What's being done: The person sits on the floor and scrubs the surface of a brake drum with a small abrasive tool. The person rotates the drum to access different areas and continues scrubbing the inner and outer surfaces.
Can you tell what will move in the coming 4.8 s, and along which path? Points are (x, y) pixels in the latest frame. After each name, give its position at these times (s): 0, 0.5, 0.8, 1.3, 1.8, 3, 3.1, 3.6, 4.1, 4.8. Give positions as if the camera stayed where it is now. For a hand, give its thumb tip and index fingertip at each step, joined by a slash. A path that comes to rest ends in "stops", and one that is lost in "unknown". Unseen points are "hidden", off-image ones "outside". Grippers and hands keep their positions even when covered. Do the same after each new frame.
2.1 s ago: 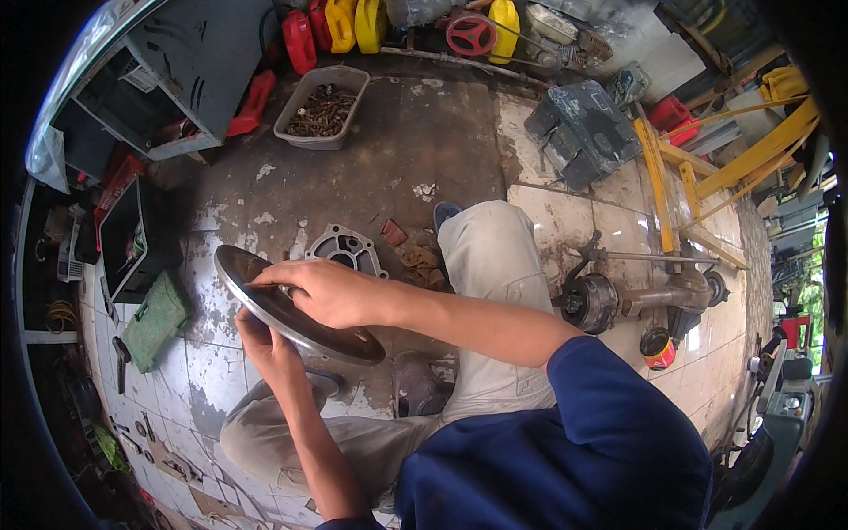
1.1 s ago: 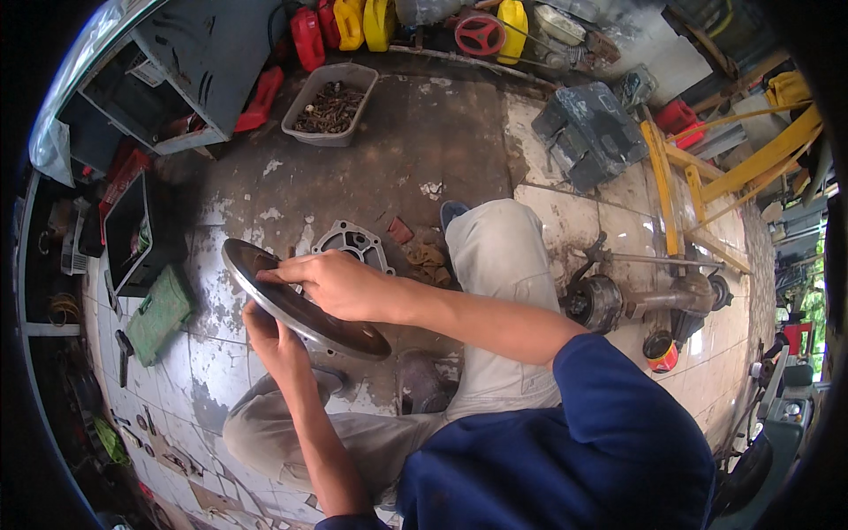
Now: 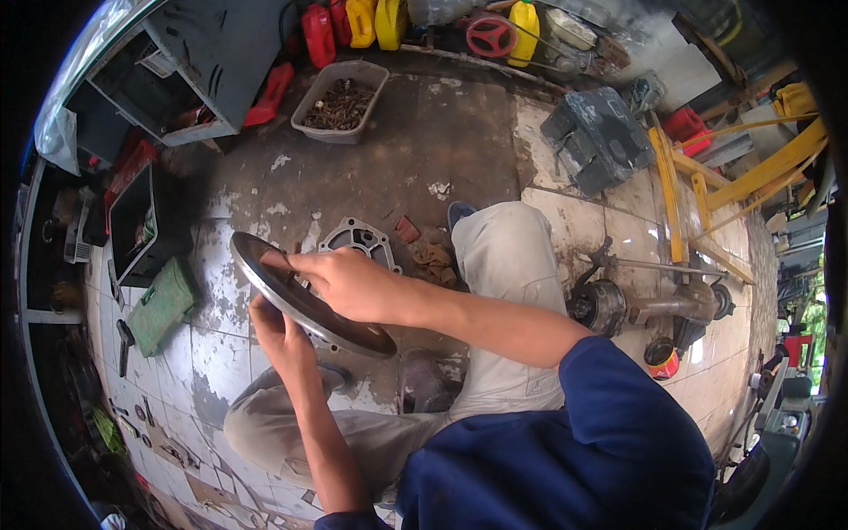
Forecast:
round metal brake drum: (311, 298) (302, 297) (300, 300) (301, 313) (304, 307) (311, 289) stops
reddish-brown sandpaper piece: (274, 260) (285, 260) (286, 263) (277, 273) (279, 266) (314, 243) (311, 236) (310, 233) (310, 230) (311, 240)
left hand: (287, 299)/(275, 287) (300, 295)/(287, 286) (297, 296)/(286, 288) (276, 307)/(258, 288) (281, 301)/(269, 286) (304, 281)/(292, 268) (302, 279)/(291, 266) (295, 275)/(303, 265) (298, 278)/(296, 271) (301, 284)/(296, 277)
right hand: (305, 281)/(273, 254) (311, 271)/(277, 252) (310, 273)/(282, 257) (293, 290)/(279, 275) (300, 289)/(277, 267) (322, 264)/(307, 246) (319, 256)/(304, 237) (327, 247)/(301, 228) (329, 250)/(310, 234) (326, 255)/(313, 239)

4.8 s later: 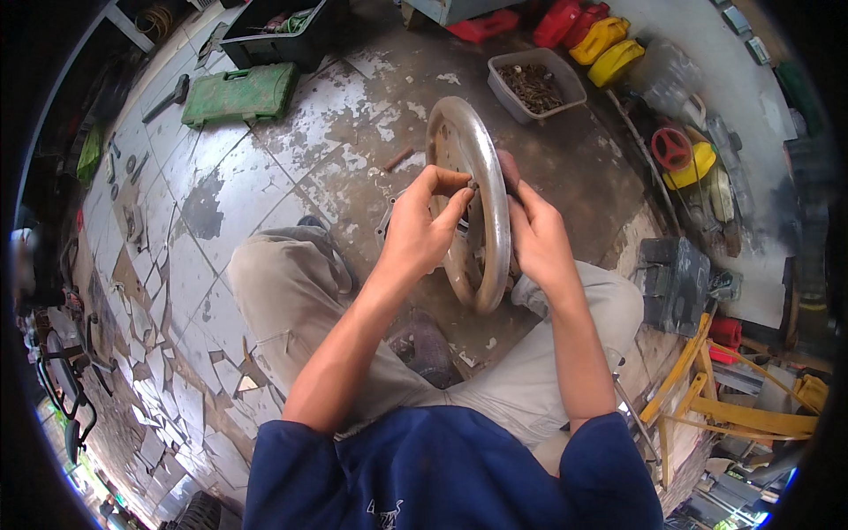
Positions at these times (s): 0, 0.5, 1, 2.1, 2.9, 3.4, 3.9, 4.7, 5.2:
round metal brake drum: (470, 205) (469, 208) (455, 209) (440, 209) (443, 209) (449, 209) (446, 209) (440, 211) (434, 209)
reddish-brown sandpaper piece: (509, 171) (508, 169) (488, 163) (483, 148) (482, 152) (486, 149) (482, 148) (484, 164) (484, 163)
left hand: (468, 194)/(463, 183) (467, 196)/(459, 184) (443, 193)/(440, 174) (416, 187)/(416, 176) (414, 186)/(415, 169) (416, 182)/(414, 181) (410, 179)/(412, 175) (403, 180)/(408, 168) (400, 179)/(401, 157)
right hand: (513, 195)/(507, 172) (517, 193)/(508, 169) (495, 198)/(485, 177) (490, 193)/(480, 164) (484, 193)/(484, 149) (494, 193)/(489, 156) (490, 197)/(485, 164) (492, 203)/(482, 168) (491, 206)/(481, 173)

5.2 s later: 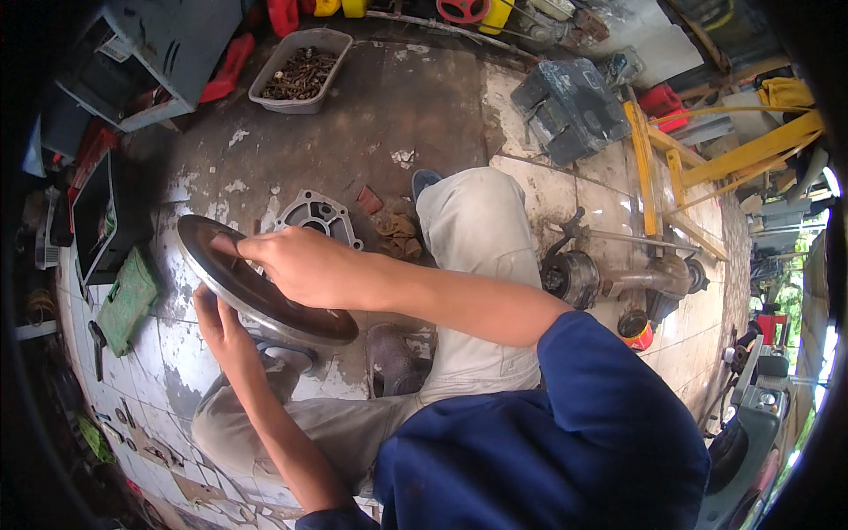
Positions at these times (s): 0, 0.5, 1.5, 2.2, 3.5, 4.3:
reddish-brown sandpaper piece: (225, 245) (228, 245) (226, 245) (216, 250) (232, 243) (236, 203)
left hand: (219, 295)/(210, 275) (213, 301)/(201, 283) (224, 289)/(226, 285) (227, 286)/(229, 280) (227, 285)/(230, 275) (230, 277)/(233, 270)
right hand: (261, 267)/(235, 251) (263, 268)/(245, 259) (257, 265)/(236, 257) (250, 273)/(231, 260) (262, 255)/(249, 250) (268, 243)/(250, 229)

